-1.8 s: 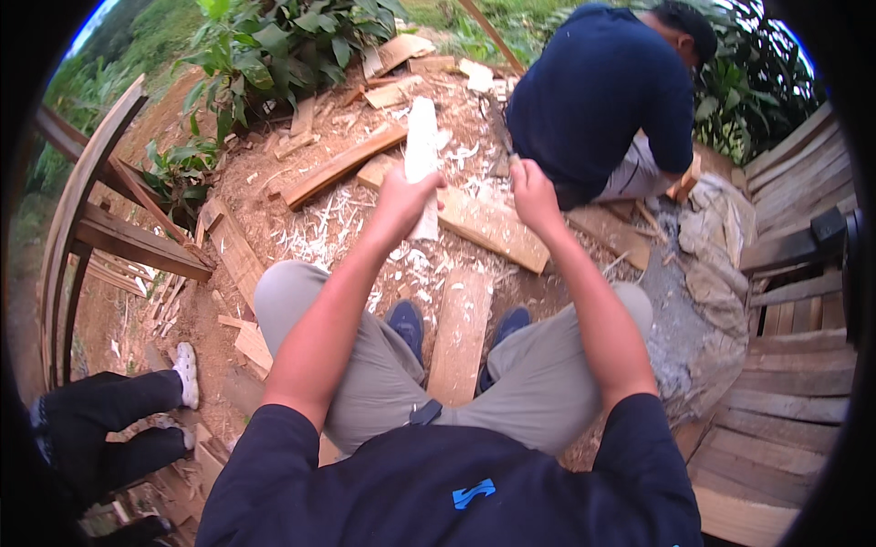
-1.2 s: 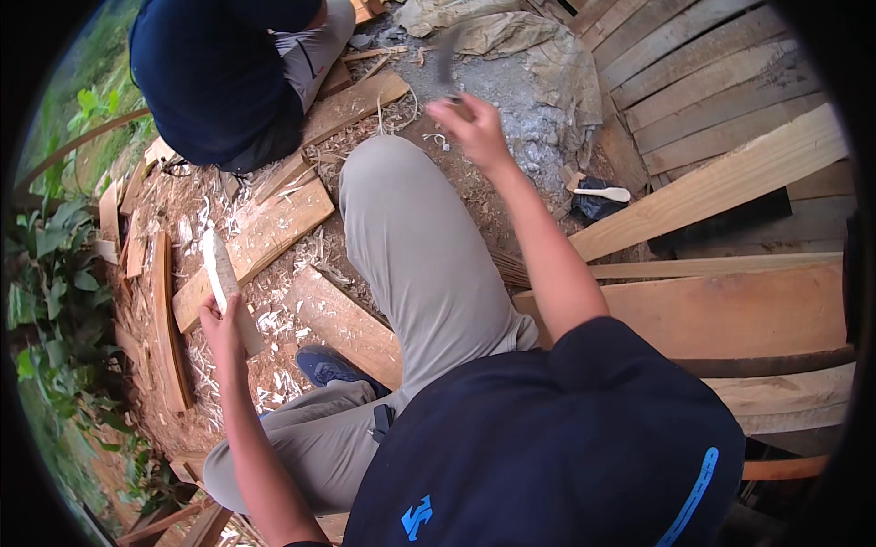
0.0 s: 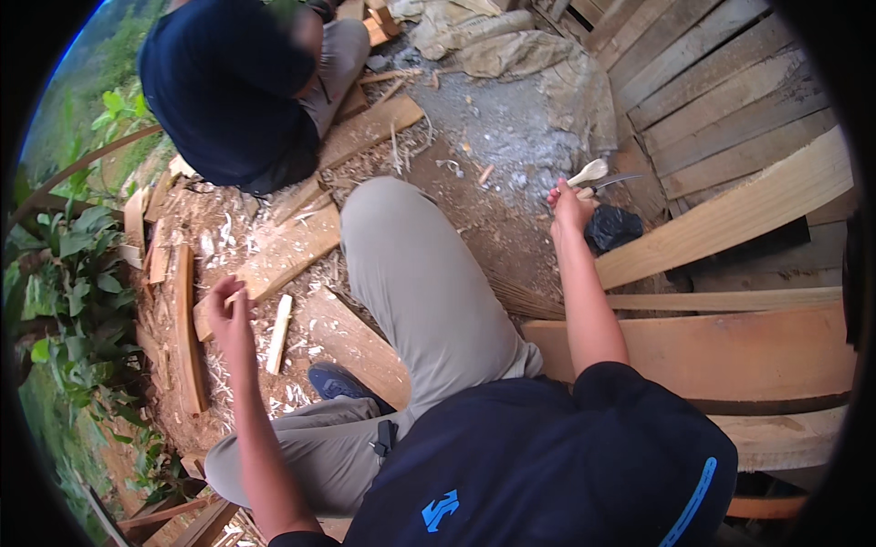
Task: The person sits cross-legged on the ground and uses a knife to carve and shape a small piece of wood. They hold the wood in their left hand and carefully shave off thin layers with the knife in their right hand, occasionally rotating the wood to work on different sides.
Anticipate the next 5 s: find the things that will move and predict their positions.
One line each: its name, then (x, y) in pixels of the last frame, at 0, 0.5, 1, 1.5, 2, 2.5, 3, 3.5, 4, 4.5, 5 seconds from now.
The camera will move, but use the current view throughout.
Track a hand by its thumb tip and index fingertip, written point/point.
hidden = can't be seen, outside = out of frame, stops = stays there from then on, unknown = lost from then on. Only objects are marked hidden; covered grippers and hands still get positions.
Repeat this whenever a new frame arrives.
curved knife with wooden handle: (591, 189) (378, 151) (165, 327) (146, 316) (156, 299) (162, 304) (152, 276) (160, 304) (147, 288) (168, 337) (169, 338)
carved pale wooden spoon: (580, 178) (250, 138) (111, 411) (123, 384) (127, 372) (132, 369) (142, 355) (145, 360) (134, 367) (130, 381) (130, 388)
left hand: (241, 293)/(234, 281) (220, 303)/(225, 283) (127, 362)/(125, 337) (141, 355)/(152, 343) (153, 345)/(160, 335) (155, 353)/(163, 337) (167, 340)/(179, 320) (166, 338)/(185, 329) (159, 342)/(169, 329) (153, 361)/(159, 343) (152, 368)/(157, 354)
right hand: (560, 177)/(570, 186) (323, 211)/(361, 199) (199, 374)/(201, 351) (148, 317)/(177, 303) (159, 300)/(177, 282) (162, 310)/(181, 289) (157, 288)/(176, 269) (165, 306)/(184, 289) (150, 295)/(167, 282) (168, 346)/(172, 321) (173, 348)/(160, 327)

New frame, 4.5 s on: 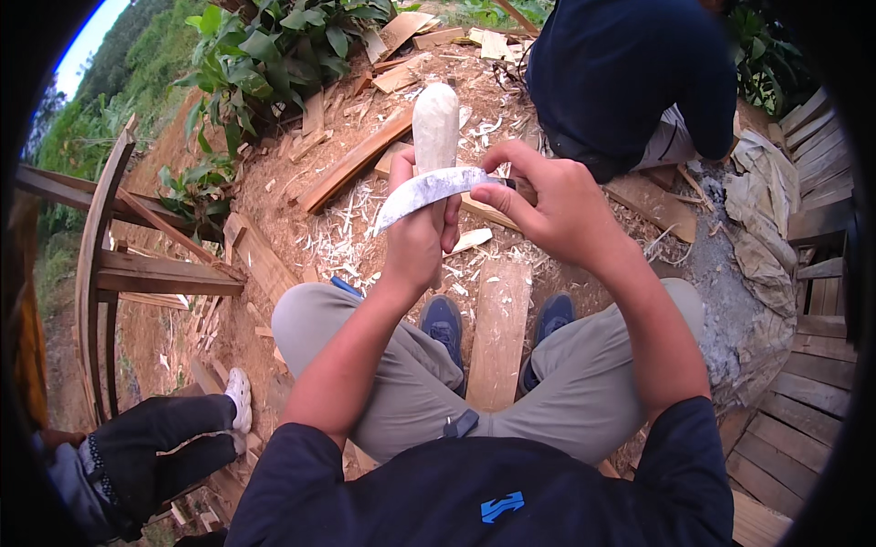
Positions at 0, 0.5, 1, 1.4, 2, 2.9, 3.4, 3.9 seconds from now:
curved knife with wooden handle: (485, 179) (485, 181) (498, 190) (511, 202) (513, 192) (490, 185) (473, 196) (460, 190)
carved pale wooden spoon: (435, 164) (429, 171) (447, 173) (463, 185) (453, 174) (430, 163) (404, 168) (387, 169)
left hand: (427, 165)/(442, 158) (421, 171)/(435, 166) (448, 176)/(455, 170) (463, 184)/(471, 168) (448, 183)/(463, 167) (453, 178)/(436, 164) (421, 168)/(406, 165) (403, 164)/(399, 173)
right hand: (482, 188)/(500, 173) (482, 195)/(485, 160) (481, 208)/(494, 102) (490, 220)/(493, 99) (490, 210)/(485, 97) (470, 209)/(478, 125) (506, 152)/(472, 142) (547, 176)/(473, 123)

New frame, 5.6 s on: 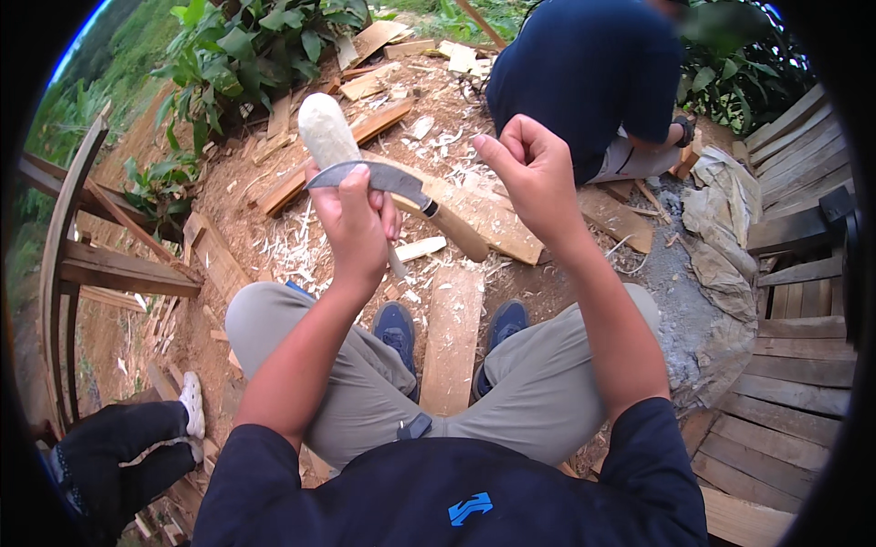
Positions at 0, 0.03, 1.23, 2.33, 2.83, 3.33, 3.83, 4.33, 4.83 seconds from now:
curved knife with wooden handle: (413, 194) (414, 195) (411, 196) (413, 176) (481, 121) (471, 129) (459, 128) (455, 138) (453, 146)
carved pale wooden spoon: (342, 164) (342, 164) (340, 165) (340, 161) (385, 166) (377, 162) (383, 162) stops
left hand: (358, 165)/(354, 173) (358, 167)/(354, 173) (356, 167)/(349, 164) (351, 157)/(349, 165) (399, 158)/(398, 165) (379, 151)/(379, 145) (365, 159)/(396, 162) (372, 162)/(388, 161) (384, 157)/(395, 168)
right hand: (482, 142)/(513, 163) (489, 138)/(524, 163) (517, 166)/(487, 120) (442, 210)/(456, 130) (492, 153)/(518, 106) (473, 149)/(495, 120) (469, 154)/(456, 111) (468, 165)/(449, 130) (468, 170)/(451, 139)

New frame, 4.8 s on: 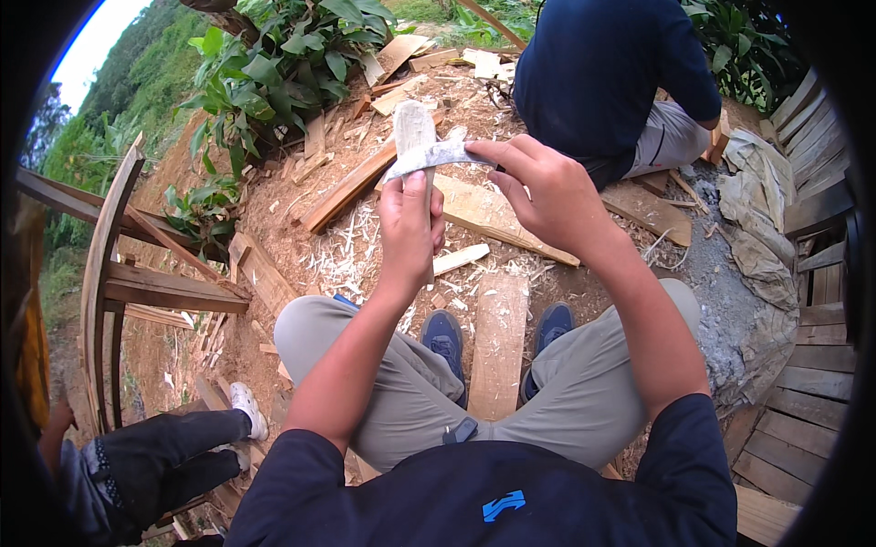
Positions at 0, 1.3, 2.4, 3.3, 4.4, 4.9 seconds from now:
curved knife with wooden handle: (482, 155) (470, 181) (489, 176) (477, 193) (473, 203) (474, 208)
carved pale wooden spoon: (419, 171) (431, 164) (437, 171) (450, 181) (443, 188) (443, 188)
left hand: (417, 171)/(429, 180) (439, 179)/(445, 177) (446, 184)/(452, 180) (462, 212)/(468, 182) (459, 223)/(460, 179) (469, 236)/(455, 168)
right hand: (499, 177)/(479, 149) (482, 194)/(460, 179) (493, 162)/(486, 170) (476, 184)/(478, 190) (467, 188)/(465, 197) (466, 192)/(461, 199)

